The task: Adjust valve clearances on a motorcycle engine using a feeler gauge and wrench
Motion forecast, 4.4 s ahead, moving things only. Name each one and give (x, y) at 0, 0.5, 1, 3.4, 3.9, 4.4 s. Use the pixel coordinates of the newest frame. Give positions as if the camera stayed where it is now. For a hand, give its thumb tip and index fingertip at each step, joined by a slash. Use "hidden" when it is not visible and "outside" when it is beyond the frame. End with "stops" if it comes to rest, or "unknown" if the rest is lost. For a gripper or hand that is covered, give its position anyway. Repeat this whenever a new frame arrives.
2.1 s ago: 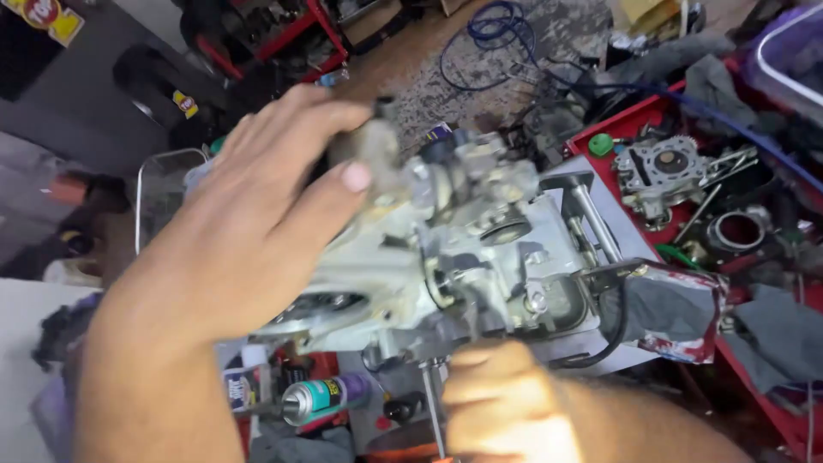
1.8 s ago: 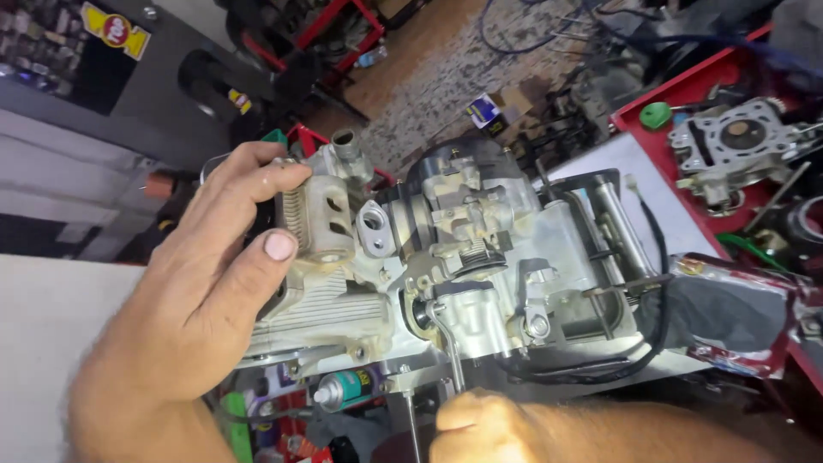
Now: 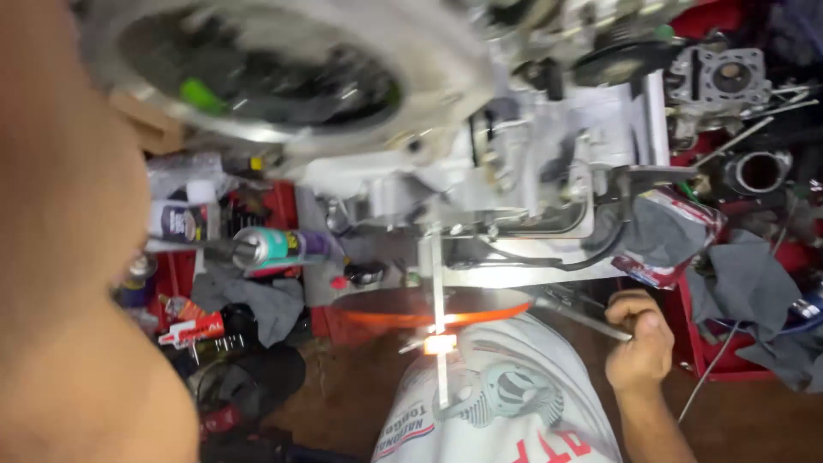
silver metal wrench: (589, 323) (600, 287) (608, 259) stops
crumpled gray rag: (273, 306) (273, 306) (348, 270) hidden hidden hidden
right hand: (651, 323)/(616, 322) (604, 267)/(607, 282) (720, 332)/(708, 323) outside outside outside

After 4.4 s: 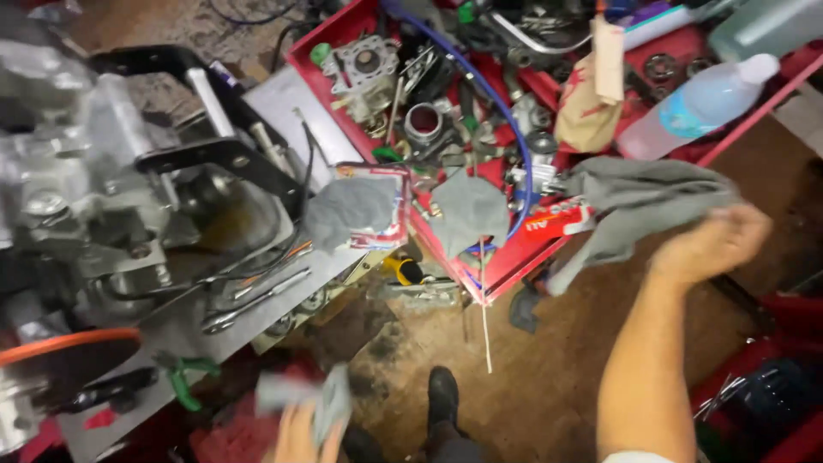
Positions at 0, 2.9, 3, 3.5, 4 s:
small gray rag: (110, 459) (110, 459) (110, 459) (110, 459) outside
right hand: (707, 220)/(708, 217) outside outside outside outside

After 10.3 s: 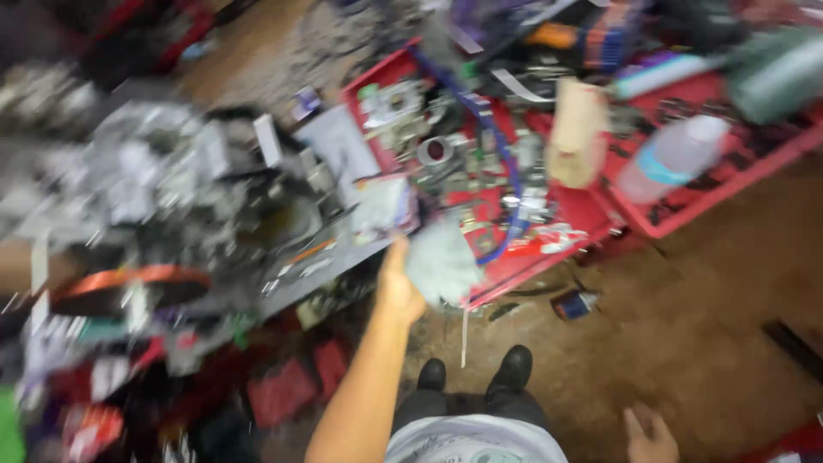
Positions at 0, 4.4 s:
left hand: (395, 236)/(421, 232) outside/(30, 17)
right hand: (626, 414)/(634, 409) (584, 223)/(598, 205)

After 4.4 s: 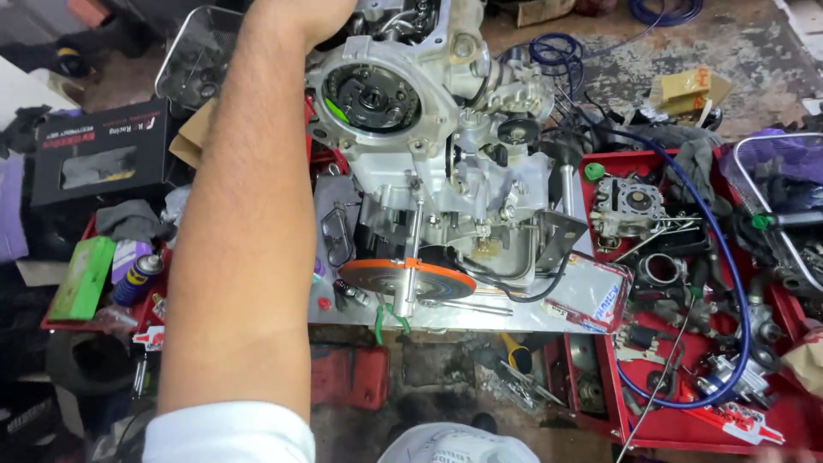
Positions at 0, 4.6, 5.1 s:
right hand: (755, 417)/(785, 407) outside outside

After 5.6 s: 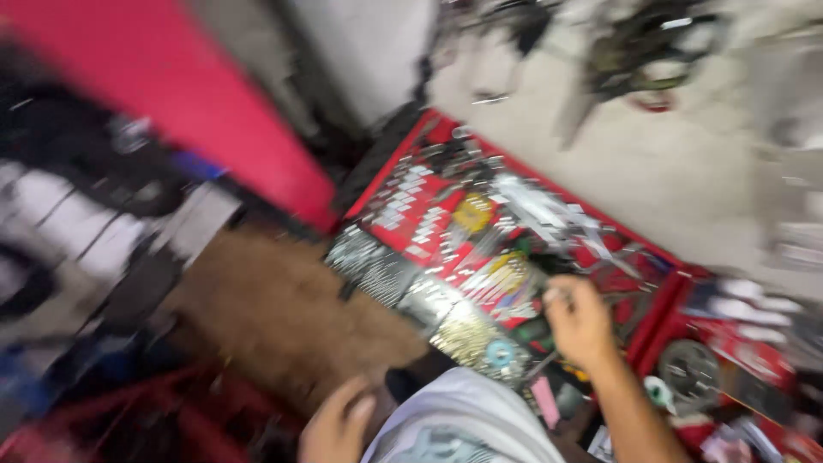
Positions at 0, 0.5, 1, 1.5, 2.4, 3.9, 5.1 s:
steel feeler gauge set: (561, 297) (327, 419) (316, 421) (288, 412) (317, 409) (280, 408) (265, 412)
right hand: (561, 293)/(565, 284) (355, 411)/(335, 404) (345, 410)/(330, 373) (337, 418)/(313, 407) (325, 387)/(309, 386) (329, 386)/(308, 348) (311, 391)/(298, 353)

